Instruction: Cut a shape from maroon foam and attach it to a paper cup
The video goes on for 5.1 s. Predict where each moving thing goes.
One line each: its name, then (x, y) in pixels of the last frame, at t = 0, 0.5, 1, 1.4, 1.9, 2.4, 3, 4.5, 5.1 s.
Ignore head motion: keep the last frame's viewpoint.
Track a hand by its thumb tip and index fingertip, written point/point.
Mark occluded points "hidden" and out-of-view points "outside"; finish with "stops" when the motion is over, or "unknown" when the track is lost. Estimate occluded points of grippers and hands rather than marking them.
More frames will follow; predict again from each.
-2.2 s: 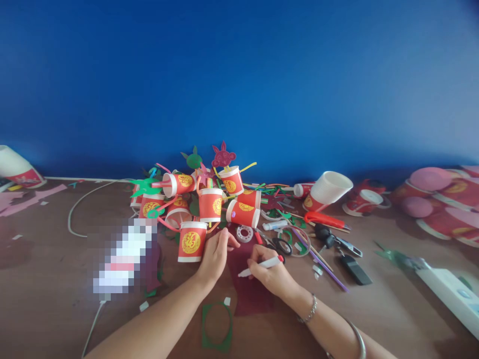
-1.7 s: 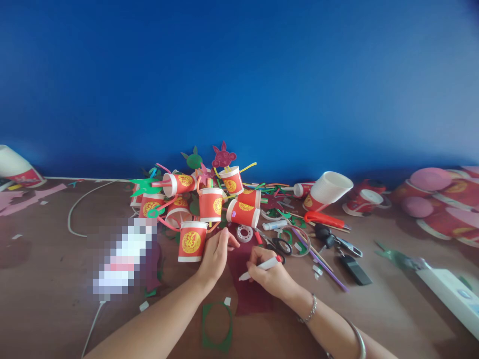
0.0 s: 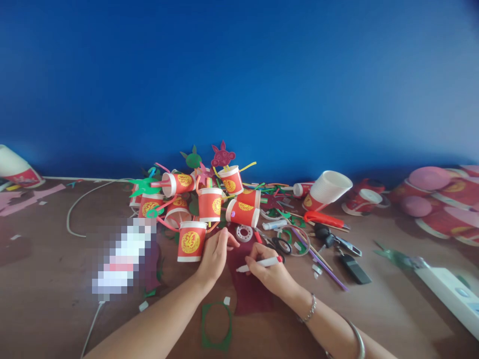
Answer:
white marker with red end: (259, 264) (260, 268) (259, 266) (258, 265) (259, 263) (261, 266) (259, 265) (266, 260) (276, 272)
left hand: (227, 228)/(238, 246) (227, 228)/(238, 246) (227, 228)/(238, 246) (227, 228)/(238, 247) (227, 228)/(238, 246) (227, 228)/(238, 246) (227, 228)/(238, 246) (228, 227)/(237, 241) (236, 233)/(239, 242)
right hand: (247, 259)/(253, 267) (248, 264)/(255, 270) (247, 260)/(253, 269) (246, 259)/(252, 268) (246, 258)/(253, 266) (250, 262)/(255, 269) (247, 260)/(252, 268) (249, 252)/(257, 264) (256, 270)/(266, 278)

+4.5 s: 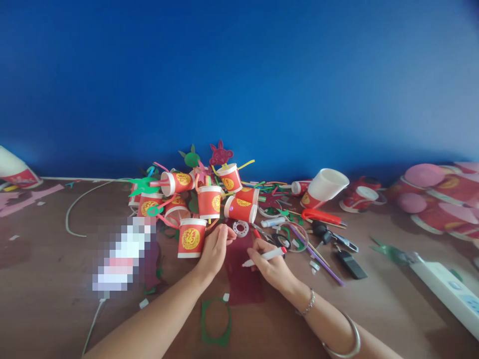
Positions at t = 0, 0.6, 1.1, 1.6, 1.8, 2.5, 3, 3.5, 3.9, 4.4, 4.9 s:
white marker with red end: (264, 257) (274, 269) (283, 284) (281, 286) (280, 285) (281, 280) (282, 282) (281, 286) (287, 269) (266, 264) (260, 268)
left hand: (227, 226)/(236, 239) (235, 231)/(238, 240) (251, 270)/(246, 252) (251, 275)/(247, 256) (251, 275)/(247, 255) (251, 276)/(247, 255) (252, 276)/(247, 256) (251, 276)/(247, 256) (243, 241)/(241, 246) (228, 228)/(235, 234) (228, 229)/(235, 236)
right hand: (248, 249)/(255, 261) (255, 267)/(265, 274) (264, 277)/(275, 290) (263, 281)/(274, 293) (263, 279)/(274, 291) (264, 271)/(273, 284) (266, 275)/(275, 287) (264, 280)/(275, 292) (270, 258)/(278, 274) (249, 256)/(255, 262) (242, 264)/(252, 269)

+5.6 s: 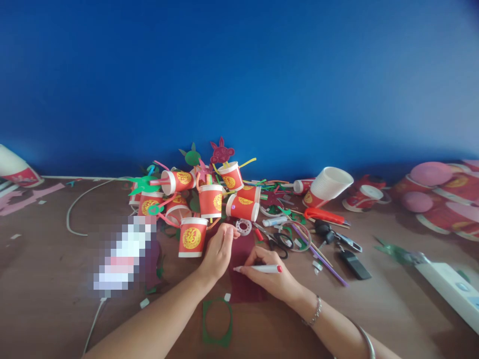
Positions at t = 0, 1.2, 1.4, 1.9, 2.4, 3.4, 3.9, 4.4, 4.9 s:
white marker with red end: (258, 269) (268, 262) (267, 262) (266, 263) (265, 263) (276, 257) stops
right hand: (240, 268)/(250, 272) (252, 254)/(261, 263) (251, 255)/(260, 264) (251, 256)/(260, 264) (250, 256)/(259, 264) (261, 249)/(267, 257) (261, 251)/(266, 257) (258, 251)/(263, 259) (261, 253)/(266, 260)

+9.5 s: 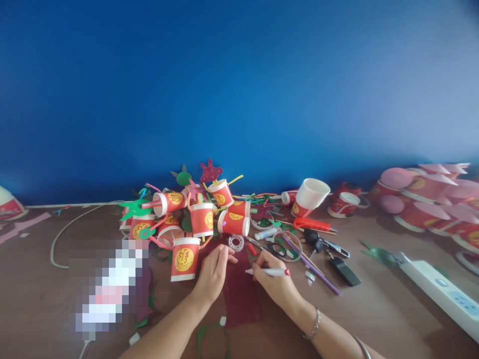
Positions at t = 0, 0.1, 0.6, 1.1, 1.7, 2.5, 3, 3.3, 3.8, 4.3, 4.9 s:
white marker with red end: (268, 272) (269, 272) (270, 272) (269, 271) (273, 265) (266, 262) stops
right hand: (256, 267)/(260, 272) (256, 268)/(260, 272) (256, 266)/(260, 272) (256, 266)/(261, 272) (259, 257)/(264, 265) stops

